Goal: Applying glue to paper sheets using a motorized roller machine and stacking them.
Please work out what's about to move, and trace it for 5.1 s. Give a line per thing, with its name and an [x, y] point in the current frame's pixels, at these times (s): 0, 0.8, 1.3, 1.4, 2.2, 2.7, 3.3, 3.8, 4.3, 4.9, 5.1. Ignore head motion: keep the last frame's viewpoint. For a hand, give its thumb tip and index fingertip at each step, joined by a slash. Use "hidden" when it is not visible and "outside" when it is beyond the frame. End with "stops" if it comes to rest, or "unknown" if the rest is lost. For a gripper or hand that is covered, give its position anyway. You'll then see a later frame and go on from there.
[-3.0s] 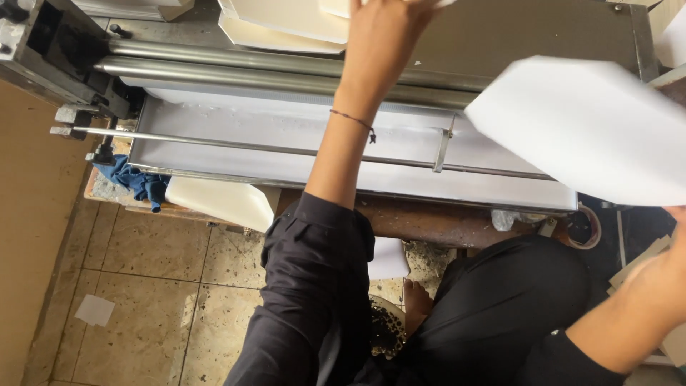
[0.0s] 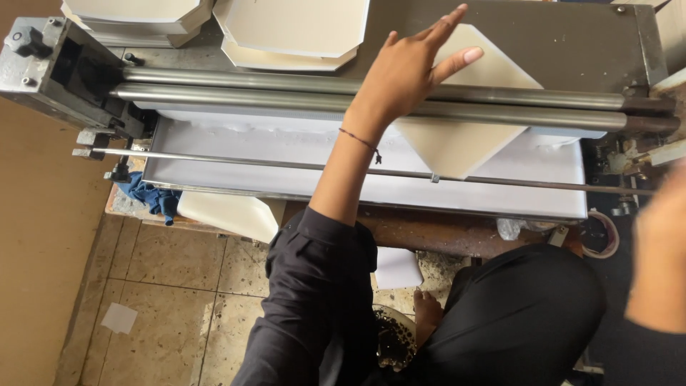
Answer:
cream octagonal paper sheet with white back: [467, 102] [491, 201] [565, 75] [587, 80] [669, 78] [668, 76] [668, 76] [666, 75] [661, 75] stops
cream octagonal paper sheet with white back: [295, 19] [295, 19] [299, 18] [290, 21] [481, 56] stops
left hand: [477, 59]/[464, 3] [370, 39]/[336, 16] [339, 30]/[336, 20] [354, 14]/[354, 23] [470, 108]/[514, 89] stops

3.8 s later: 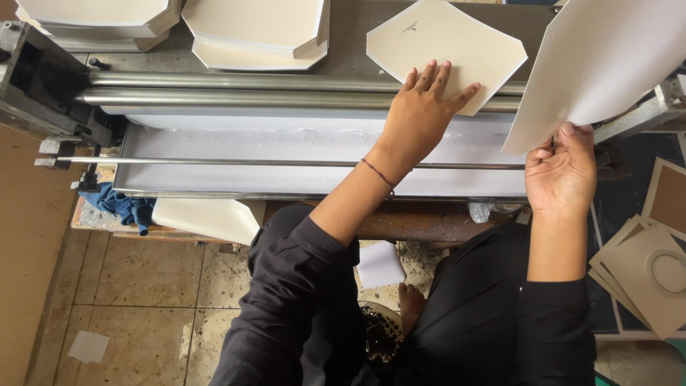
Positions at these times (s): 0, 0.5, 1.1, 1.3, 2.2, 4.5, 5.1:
cream octagonal paper sheet with white back: [598, 64] [594, 65] [593, 64] [592, 65] [579, 58] hidden [670, 13]

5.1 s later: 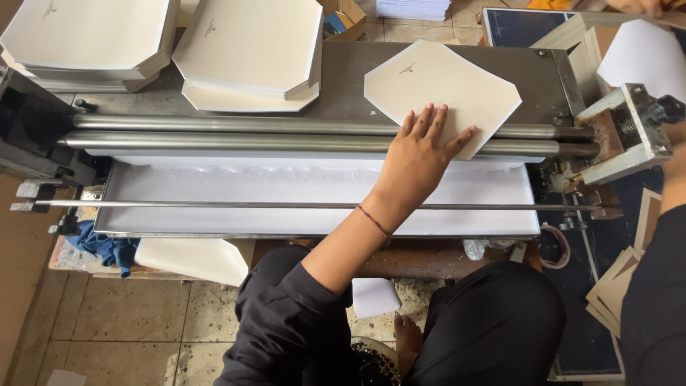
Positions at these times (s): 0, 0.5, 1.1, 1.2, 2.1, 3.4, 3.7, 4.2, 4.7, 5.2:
cream octagonal paper sheet with white back: [443, 94] [439, 93] [432, 94] [429, 94] [392, 69] [428, 179] [466, 189] [483, 114] [564, 101] [616, 104]
cream octagonal paper sheet with white back: [249, 41] [249, 41] [249, 41] [249, 41] [249, 41] [262, 37] [272, 32] [298, 21] [416, 81] [447, 92]
left hand: [440, 156]/[472, 131] [445, 153]/[472, 128] [451, 174]/[462, 124] [447, 173]/[456, 125] [437, 116]/[392, 126] [322, 76]/[308, 68] [295, 56]/[293, 52] [313, 50]/[321, 24] [418, 134]/[435, 115] [437, 156]/[470, 129]

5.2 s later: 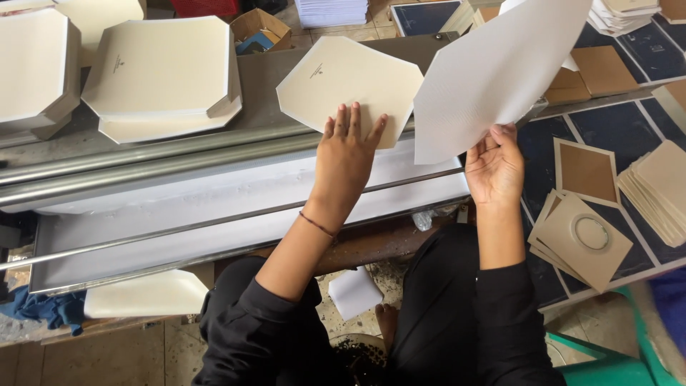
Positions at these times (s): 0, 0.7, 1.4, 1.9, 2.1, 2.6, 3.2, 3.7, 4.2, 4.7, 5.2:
cream octagonal paper sheet with white back: [498, 75] [505, 76] [510, 77] [513, 77] [513, 77] [514, 80] stops
left hand: [362, 151]/[385, 120] [357, 148]/[379, 114] [357, 149]/[378, 112] stops

